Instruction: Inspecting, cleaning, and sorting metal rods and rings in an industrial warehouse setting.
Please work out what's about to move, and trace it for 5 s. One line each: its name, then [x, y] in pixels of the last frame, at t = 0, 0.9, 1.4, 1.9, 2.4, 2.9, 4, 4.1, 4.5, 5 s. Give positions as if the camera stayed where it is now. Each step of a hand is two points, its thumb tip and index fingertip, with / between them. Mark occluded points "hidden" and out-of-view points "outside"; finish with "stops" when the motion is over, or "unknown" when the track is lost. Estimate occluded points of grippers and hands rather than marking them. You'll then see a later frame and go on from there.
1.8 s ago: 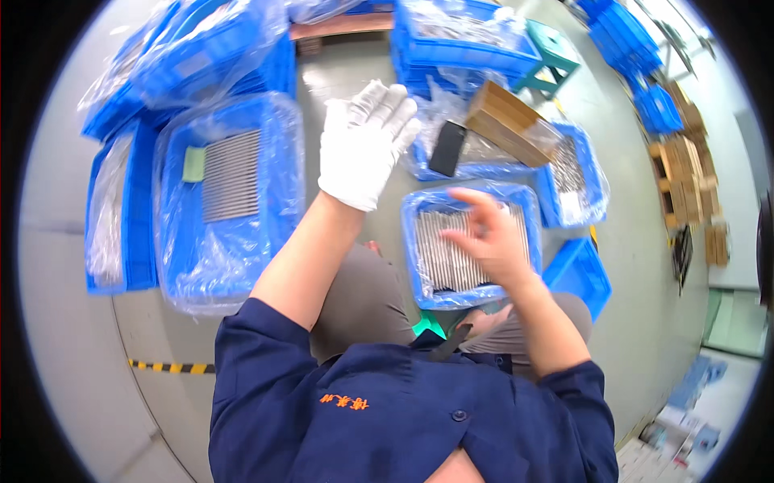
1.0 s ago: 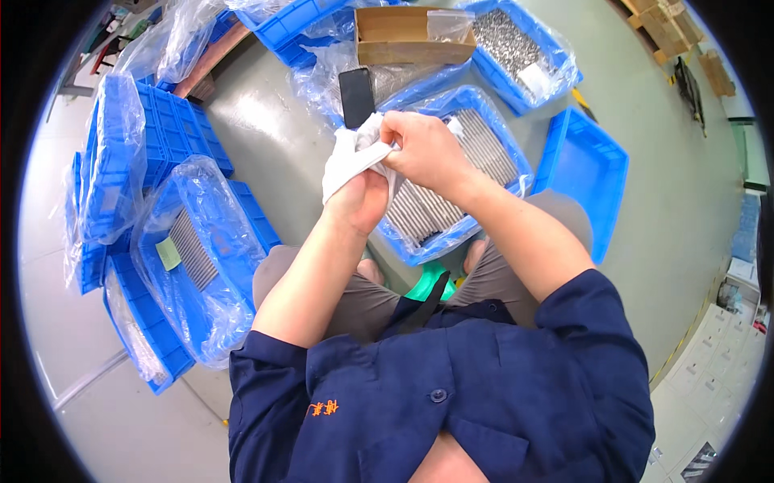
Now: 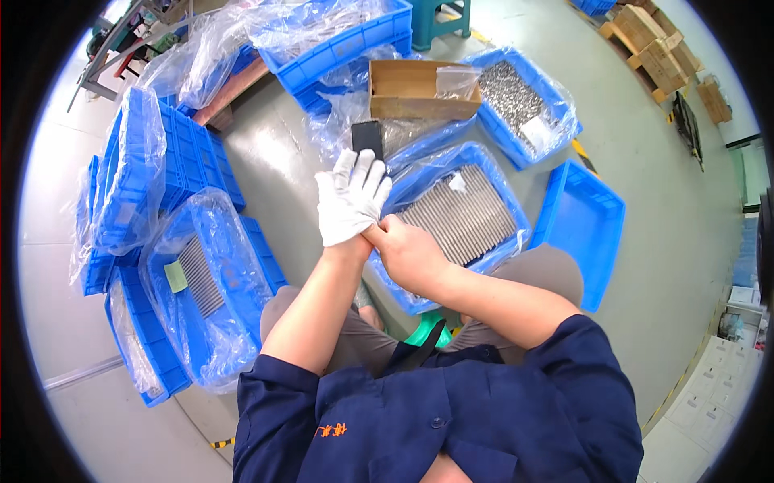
bunch of steel rods: hidden hidden hidden hidden hidden hidden [391, 189] [383, 182] [409, 213] [410, 197]
left hand: [340, 176]/[364, 149] [317, 170]/[347, 141] [356, 174]/[357, 148] [280, 157]/[312, 135] [396, 202]/[391, 190] [412, 233]/[423, 226] [382, 229]/[386, 219] [389, 224]/[403, 218] [410, 246]/[427, 251] [414, 230]/[421, 228]
right hand: [380, 245]/[366, 226] [362, 271]/[356, 248] [380, 227]/[377, 224] [367, 302]/[334, 286] [542, 142]/[527, 128] [538, 134]/[522, 124] [498, 136]/[486, 130] [477, 150]/[462, 146] [402, 193]/[382, 188] [416, 177]/[398, 167]

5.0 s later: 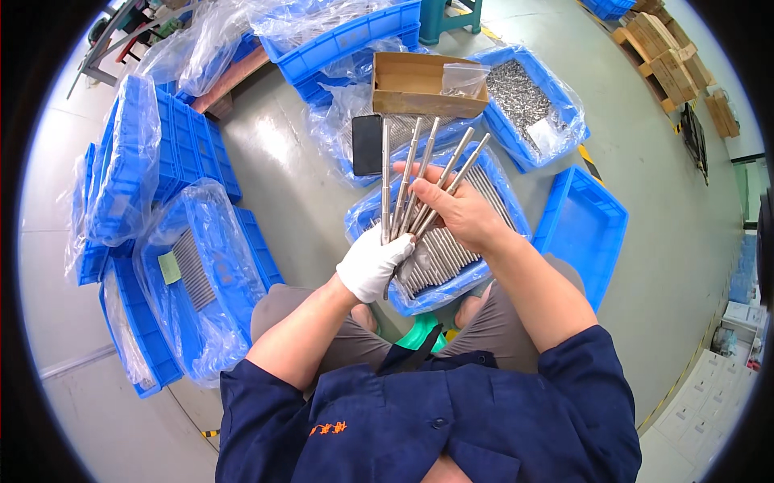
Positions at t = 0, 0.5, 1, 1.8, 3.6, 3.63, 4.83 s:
bunch of steel rods: [412, 202] [403, 199] [392, 194] [440, 196] [436, 299] [433, 294] [382, 198]
left hand: [415, 236]/[422, 233] [406, 229]/[414, 222] [394, 217]/[412, 218] [424, 247]/[439, 244] [455, 344]/[455, 345] [454, 335]/[452, 335] [401, 229]/[414, 226]
right hand: [420, 181]/[401, 169] [488, 131]/[462, 128] [519, 121]/[502, 106] [512, 133]/[499, 147] [414, 185]/[395, 198] [430, 167]/[413, 176] [458, 150]/[444, 153]

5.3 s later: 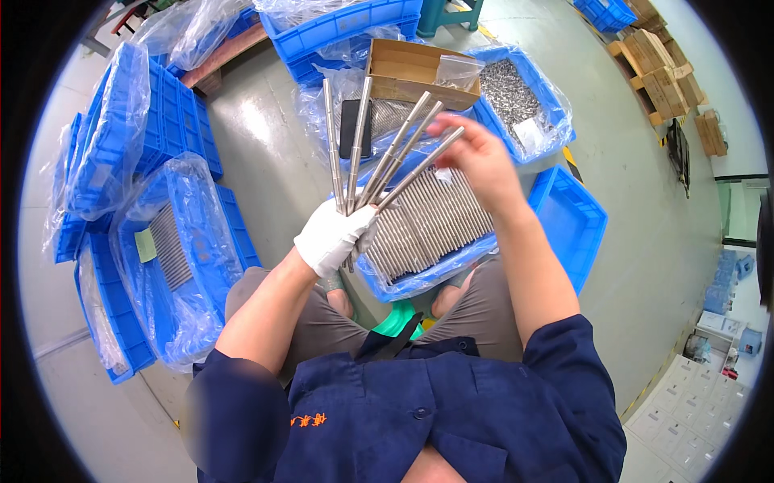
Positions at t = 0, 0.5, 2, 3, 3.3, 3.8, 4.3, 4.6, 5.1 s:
bunch of steel rods: [370, 176] [374, 178] [379, 177] [380, 184] [371, 182] [399, 211] [398, 214] [392, 209] [411, 232]
small metal ring gauge: [459, 148] [464, 126] [482, 121] [463, 146] [409, 177] [475, 139] [431, 186] [435, 177] [472, 146]
left hand: [377, 205]/[382, 210] [382, 205]/[390, 210] [374, 203]/[374, 202] [370, 209]/[371, 202] [370, 196]/[371, 208] [387, 228]/[380, 246] [391, 229]/[388, 247] [386, 218]/[384, 243] [401, 245]/[392, 271]
right hand: [451, 143]/[437, 125] [463, 126]/[451, 106] [479, 132]/[469, 110] [462, 155]/[453, 134] [412, 188]/[402, 165] [477, 150]/[461, 125] [437, 201]/[423, 170] [444, 187]/[429, 159] [476, 156]/[458, 133]

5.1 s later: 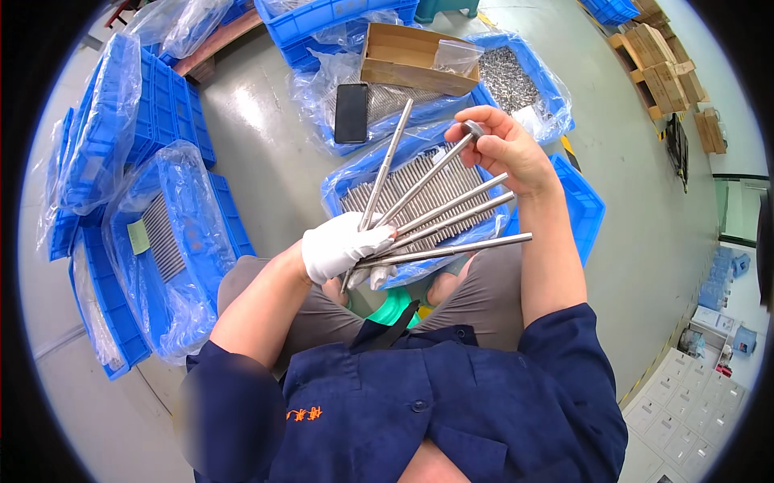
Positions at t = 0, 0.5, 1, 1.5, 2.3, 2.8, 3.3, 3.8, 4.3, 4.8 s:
bunch of steel rods: [409, 217] [407, 215] [433, 245] [436, 244] [432, 250] [432, 243] [432, 241] [440, 253] [364, 186] [456, 144]
small metal ring gauge: [474, 129] [419, 179] [466, 136] [478, 137] [473, 143] [439, 177] [479, 133] [520, 102] hidden hidden
left hand: [398, 231]/[389, 257] [400, 229]/[399, 256] [420, 269]/[407, 294] [424, 270]/[413, 295] [417, 279]/[403, 299] [422, 268]/[411, 297] [420, 267]/[412, 296] [426, 267]/[416, 303] [386, 204]/[384, 221] [322, 152]/[359, 159]
right hand: [478, 140]/[459, 116] [426, 194]/[405, 165] [475, 143]/[453, 122] [480, 151]/[465, 123] [485, 158]/[459, 130] [443, 203]/[418, 170] [486, 144]/[464, 124] [524, 106]/[497, 92] [404, 175]/[382, 154] [403, 148]/[418, 159]

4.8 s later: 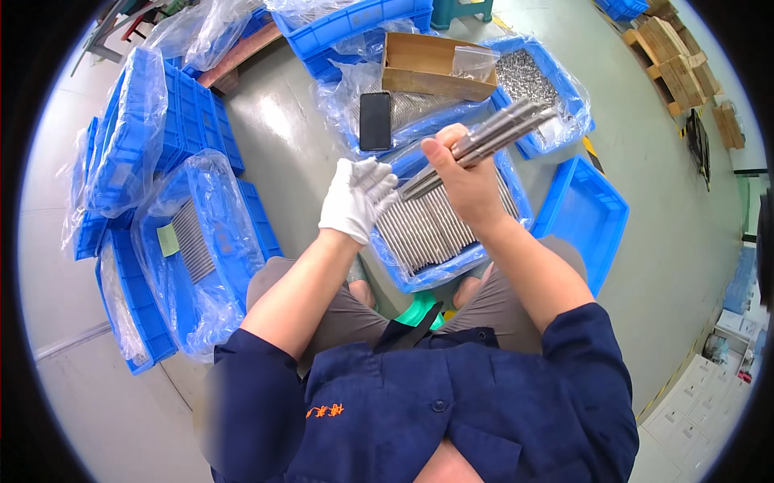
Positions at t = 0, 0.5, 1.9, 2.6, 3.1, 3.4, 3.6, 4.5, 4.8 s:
bunch of steel rods: [472, 147] [438, 166] [395, 161] [397, 162] [406, 159] [404, 159] [404, 158] [417, 185] [418, 185]
small metal ring gauge: hidden hidden [477, 113] [484, 111] [483, 121] [473, 133] [440, 155] [475, 137] [477, 139]
left hand: [346, 159]/[382, 165] [420, 196]/[445, 234] [405, 196]/[410, 190] [397, 196]/[404, 184] [398, 201]/[397, 186] [399, 204]/[402, 191] [401, 198]/[404, 188] [409, 211]/[405, 229] [407, 212]/[403, 230]
right hand: [422, 153]/[436, 163] [404, 173]/[411, 189] [474, 116]/[463, 96] [486, 120]/[477, 96] [485, 124]/[472, 108] [472, 142]/[465, 123] [443, 165]/[433, 143] [481, 140]/[469, 123] [477, 148]/[467, 127]

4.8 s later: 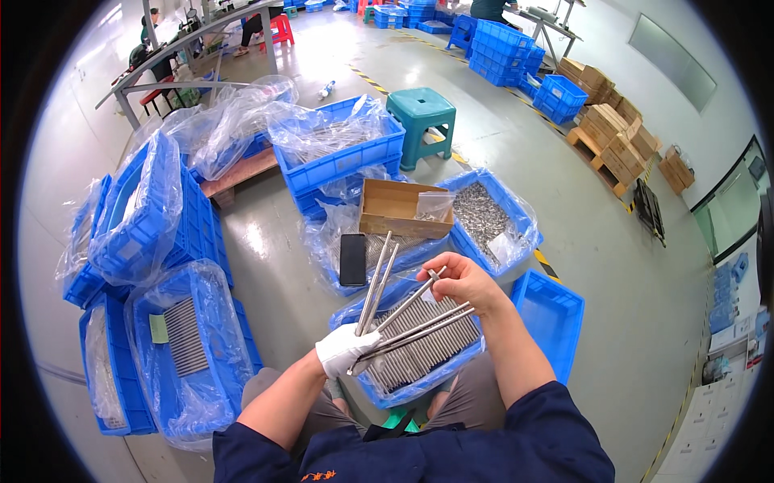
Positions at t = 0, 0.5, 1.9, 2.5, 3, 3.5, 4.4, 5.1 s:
bunch of steel rods: [389, 314] [387, 308] [404, 323] [408, 334] [402, 327] [404, 329] [385, 318] [375, 305]
small metal ring gauge: [433, 275] [409, 293] [441, 250] [445, 268] [407, 298] [438, 262] [396, 298] [465, 235]
left hand: [382, 335]/[379, 349] [381, 324]/[380, 343] [389, 339]/[383, 362] [391, 351]/[388, 374] [389, 342]/[393, 371] [389, 346]/[381, 355] [380, 329]/[370, 334] [380, 328]/[391, 337]
right hand: [434, 282]/[426, 267] [410, 301]/[402, 286] [444, 251]/[436, 243] [452, 265]/[439, 257] [414, 304]/[402, 289] [443, 258]/[434, 251] [397, 301]/[391, 292] [476, 231]/[470, 228]

